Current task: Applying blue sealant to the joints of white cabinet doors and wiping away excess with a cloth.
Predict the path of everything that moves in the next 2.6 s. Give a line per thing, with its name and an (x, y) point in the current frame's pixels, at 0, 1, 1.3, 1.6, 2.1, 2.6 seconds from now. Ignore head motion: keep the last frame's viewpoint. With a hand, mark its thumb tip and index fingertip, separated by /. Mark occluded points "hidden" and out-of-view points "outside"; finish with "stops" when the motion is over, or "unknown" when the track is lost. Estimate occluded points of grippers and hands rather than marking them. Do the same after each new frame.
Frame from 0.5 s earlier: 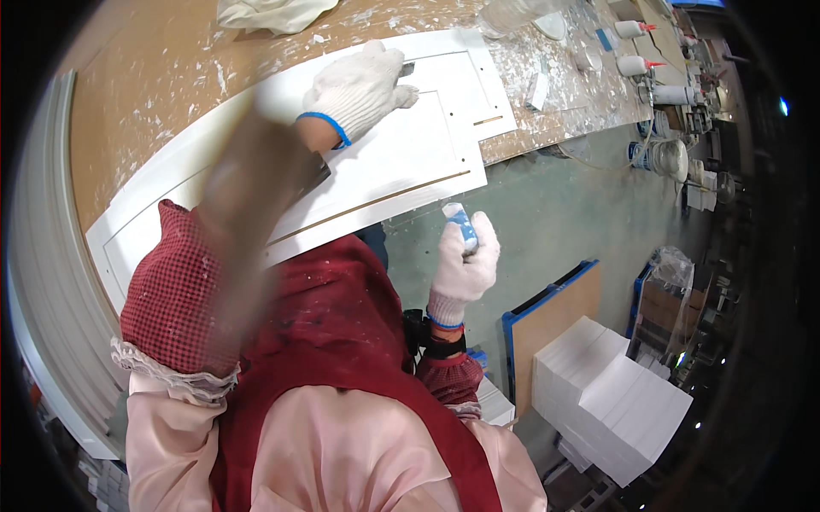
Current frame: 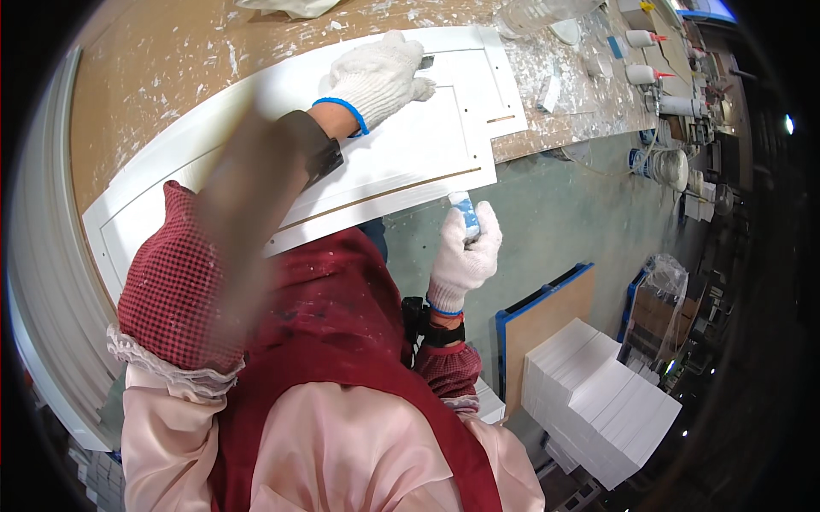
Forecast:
small blue and white sealant tube: (466, 215) (453, 215) (451, 214) (488, 210) (493, 207) (482, 209)
right hand: (448, 212)/(479, 207) (434, 217)/(468, 207) (433, 219)/(466, 206) (472, 208)/(501, 201) (477, 204)/(504, 199) (469, 207)/(496, 198)

